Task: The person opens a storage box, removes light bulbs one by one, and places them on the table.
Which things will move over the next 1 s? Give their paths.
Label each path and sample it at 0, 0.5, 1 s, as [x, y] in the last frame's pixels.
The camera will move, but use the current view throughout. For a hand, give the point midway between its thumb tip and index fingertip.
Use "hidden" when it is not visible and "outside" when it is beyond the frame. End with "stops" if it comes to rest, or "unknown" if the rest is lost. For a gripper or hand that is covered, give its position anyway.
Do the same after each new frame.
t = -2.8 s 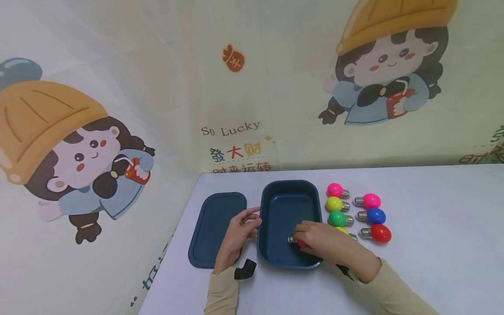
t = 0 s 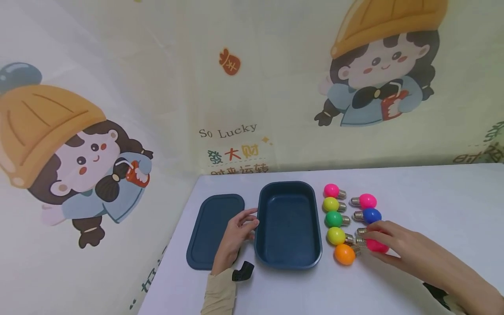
pink light bulb: [375, 243] [382, 251] [383, 255]
right hand: [372, 256] [379, 265] [383, 269]

